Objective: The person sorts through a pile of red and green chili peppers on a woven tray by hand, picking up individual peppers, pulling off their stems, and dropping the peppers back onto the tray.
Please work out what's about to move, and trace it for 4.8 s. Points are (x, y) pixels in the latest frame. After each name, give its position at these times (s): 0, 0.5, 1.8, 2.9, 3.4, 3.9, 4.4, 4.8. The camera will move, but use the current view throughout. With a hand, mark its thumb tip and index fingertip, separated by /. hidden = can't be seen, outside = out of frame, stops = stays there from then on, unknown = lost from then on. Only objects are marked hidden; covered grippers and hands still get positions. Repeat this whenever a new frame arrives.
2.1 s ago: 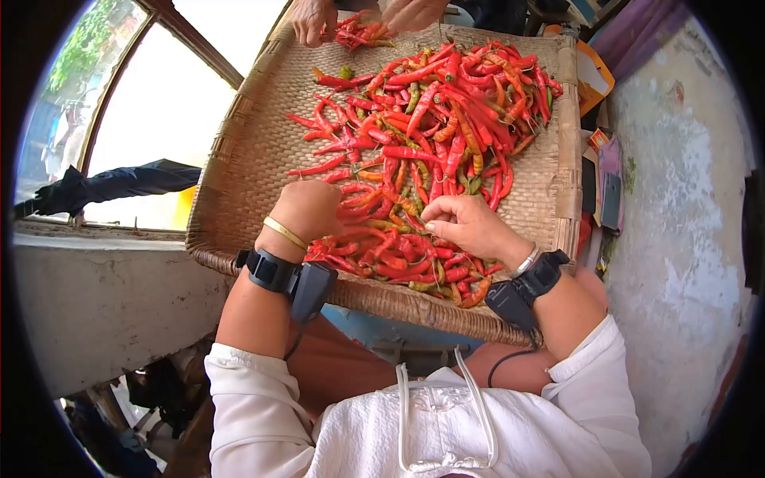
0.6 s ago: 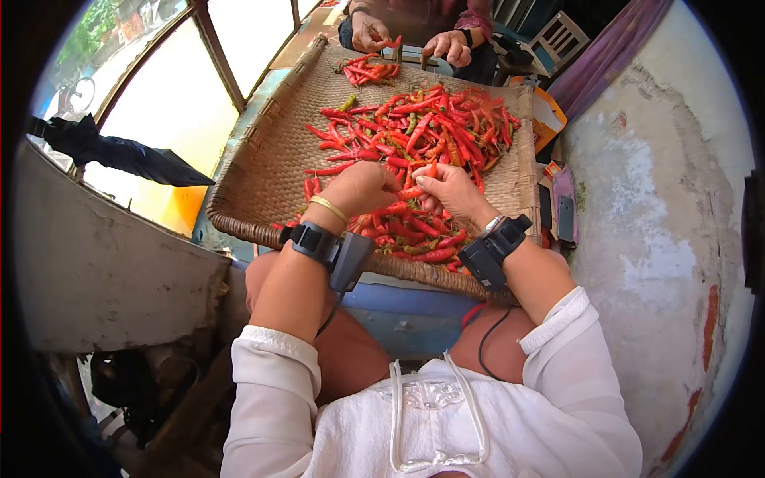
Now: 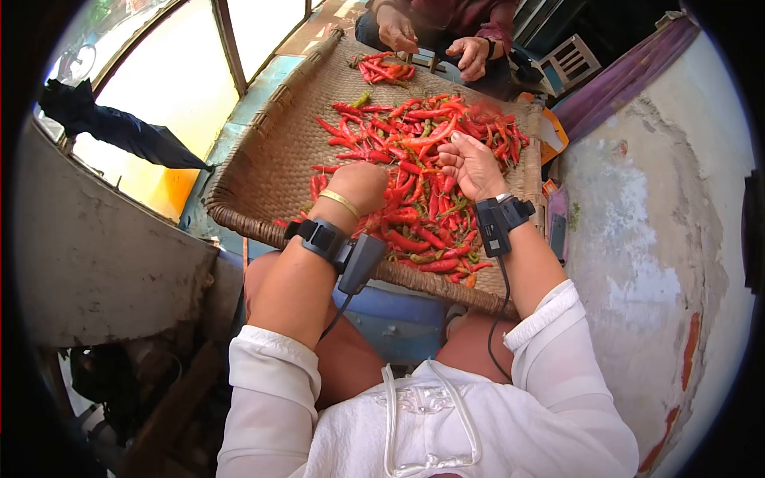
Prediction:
red chili pepper: hidden hidden hidden hidden (417, 223) (427, 237) (431, 224) hidden
left hand: (375, 198)/(373, 191) (375, 198)/(371, 190) (374, 157)/(365, 148) (402, 121)/(383, 103) (409, 227)/(414, 212) (416, 251)/(417, 229) (423, 225)/(428, 219) (410, 160)/(420, 145)
right hand: (457, 133)/(450, 137) (407, 202)/(405, 191) (436, 101)/(426, 109) (447, 206)/(441, 198) (431, 222)/(423, 217) (450, 236)/(440, 223) (445, 257)/(442, 242) (443, 257)/(436, 243)

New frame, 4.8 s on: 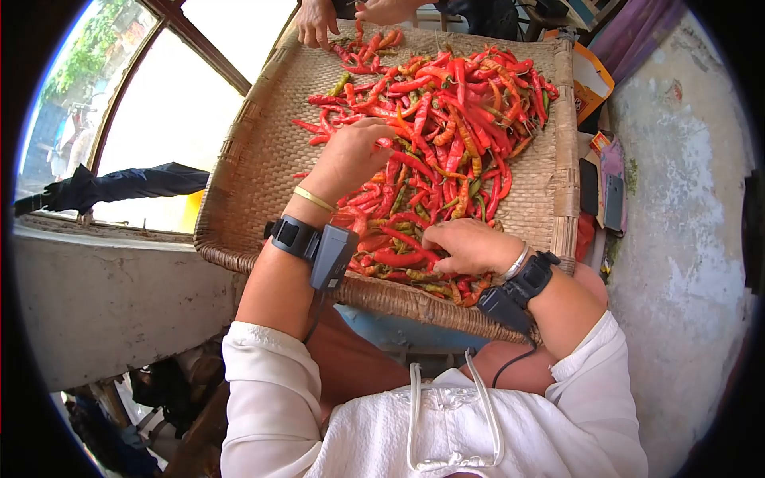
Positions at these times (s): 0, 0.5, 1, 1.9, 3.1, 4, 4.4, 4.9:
red chili pepper: hidden hidden hidden hidden hidden (358, 219) (383, 221) hidden
left hand: (383, 153)/(392, 131) (384, 181)/(389, 175) (437, 213)/(439, 199) (406, 233)/(419, 220) (404, 219)/(413, 205) (349, 212)/(358, 201) (370, 213)/(374, 203) (373, 134)/(371, 121)
right hand: (440, 266)/(434, 247) (445, 260)/(443, 257) (435, 213)/(430, 209) (443, 267)/(437, 259) (446, 197)/(441, 222) (439, 196)/(429, 196) (425, 216)/(420, 211) (419, 280)/(406, 266)

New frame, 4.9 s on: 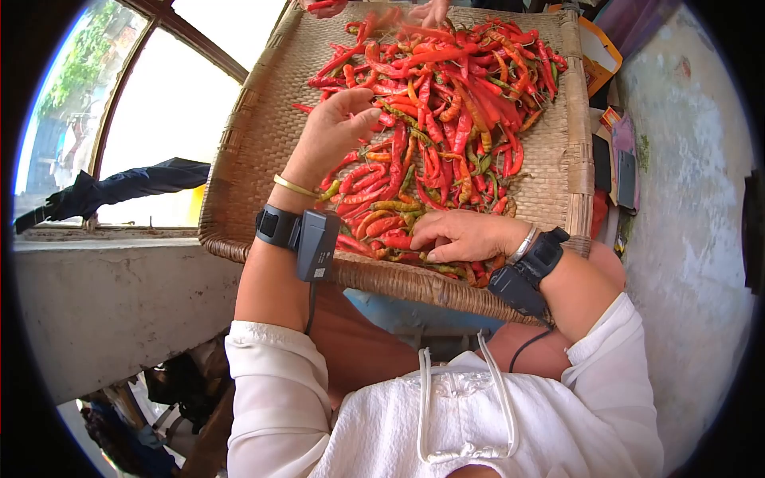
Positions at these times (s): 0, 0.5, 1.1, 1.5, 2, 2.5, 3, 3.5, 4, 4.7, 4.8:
left hand: (375, 111)/(374, 98) (427, 242)/(422, 227) (377, 127)/(366, 103) (428, 260)/(419, 252) (426, 273)/(420, 257) (408, 222)/(406, 210) (382, 135)/(375, 108) (368, 135)/(366, 114) (365, 207)/(358, 196) (353, 165)/(344, 158) (349, 187)/(338, 179)
right hand: (431, 262)/(417, 247) (435, 251)/(428, 236) (447, 235)/(436, 220) (452, 272)/(433, 259) (456, 277)/(435, 260) (455, 223)/(457, 219) (441, 207)/(453, 220) (444, 181)/(445, 192) (441, 205)/(438, 205) stops

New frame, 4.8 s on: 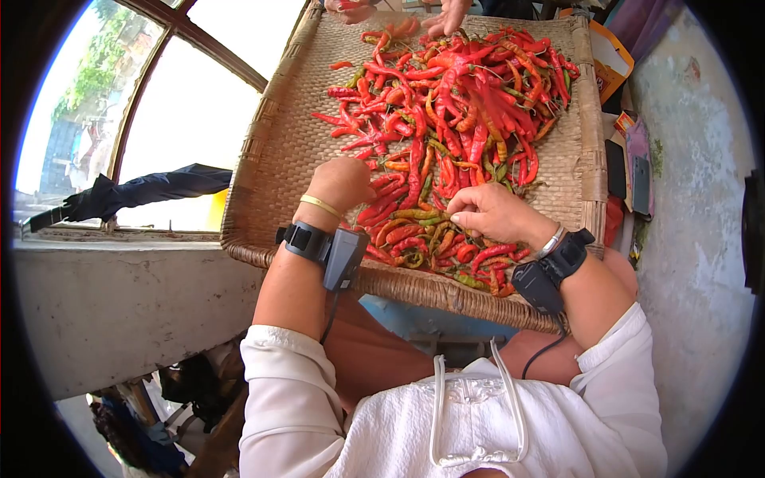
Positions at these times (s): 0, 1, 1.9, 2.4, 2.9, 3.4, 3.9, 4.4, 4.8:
short red chili pepper: hidden hidden hidden hidden hidden hidden (336, 190) (434, 191) (367, 97)
large red chili pepper: hidden hidden hidden hidden hidden hidden hidden (438, 209) (454, 201)
left hand: (369, 195)/(358, 187) (416, 197)/(406, 192) (366, 244)/(365, 238) (346, 145)/(343, 142) (328, 213)/(326, 210) (324, 239)/(326, 224) (336, 203)/(327, 195) (428, 203)/(422, 199) (354, 94)/(362, 99)
right hand: (456, 219)/(456, 217) (455, 231)/(455, 224) (454, 231)/(452, 223) (455, 233)/(451, 224) (455, 237)/(452, 229) (454, 241)/(452, 234) (454, 243)/(448, 233) (443, 214)/(444, 198) (450, 199)/(449, 205)

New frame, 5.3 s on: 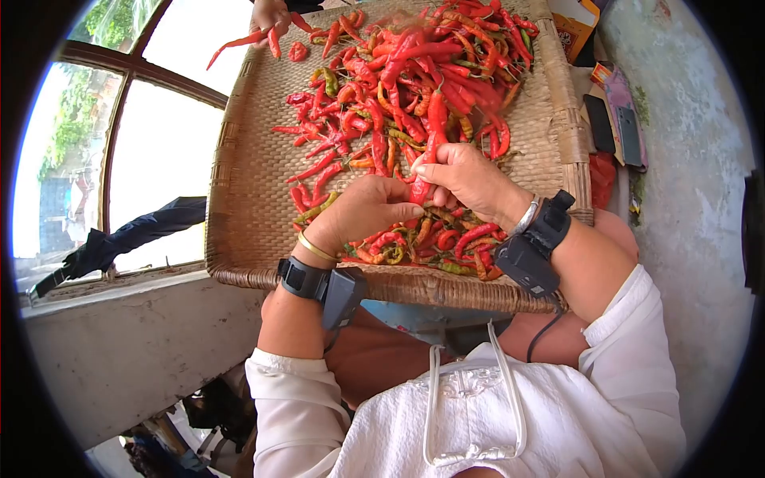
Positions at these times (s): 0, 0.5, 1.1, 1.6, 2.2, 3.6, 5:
left hand: (416, 212)/(409, 213) (304, 110)/(304, 102) (375, 193)/(360, 190) (284, 114)/(289, 109) (385, 164)/(390, 118) (349, 112)/(350, 132) (355, 149)/(354, 127)
right hand: (417, 164)/(418, 175) (424, 157)/(420, 165) (421, 165)/(417, 170) (421, 163)/(416, 168) (416, 170)/(415, 176) (421, 223)/(415, 210) (422, 219)/(417, 207)

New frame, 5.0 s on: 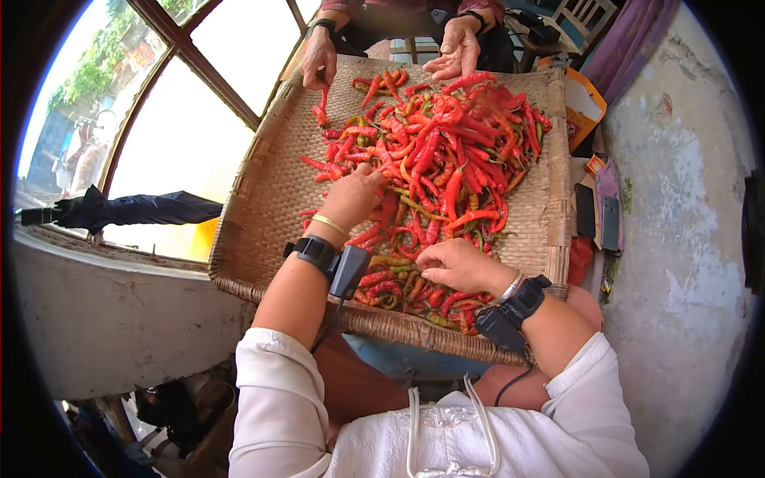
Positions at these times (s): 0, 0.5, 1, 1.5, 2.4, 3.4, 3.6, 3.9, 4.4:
red chili pepper: hidden hidden hidden hidden hidden (433, 242) (440, 231) (385, 166) hidden
left hand: (376, 200)/(379, 180) (386, 214)/(383, 210) (376, 171)/(376, 166) (408, 249)/(414, 240) (378, 154)/(384, 150) (416, 252)/(413, 244) (435, 240)/(425, 240) (376, 150)/(385, 157) (429, 247)/(425, 239)
right hand: (427, 274)/(423, 263) (428, 253)/(426, 245) (441, 231)/(440, 226) (454, 255)/(446, 247) (443, 217)/(441, 230) (451, 210)/(441, 216) (449, 209)/(446, 210) (447, 215)/(442, 220) (435, 255)/(432, 257)

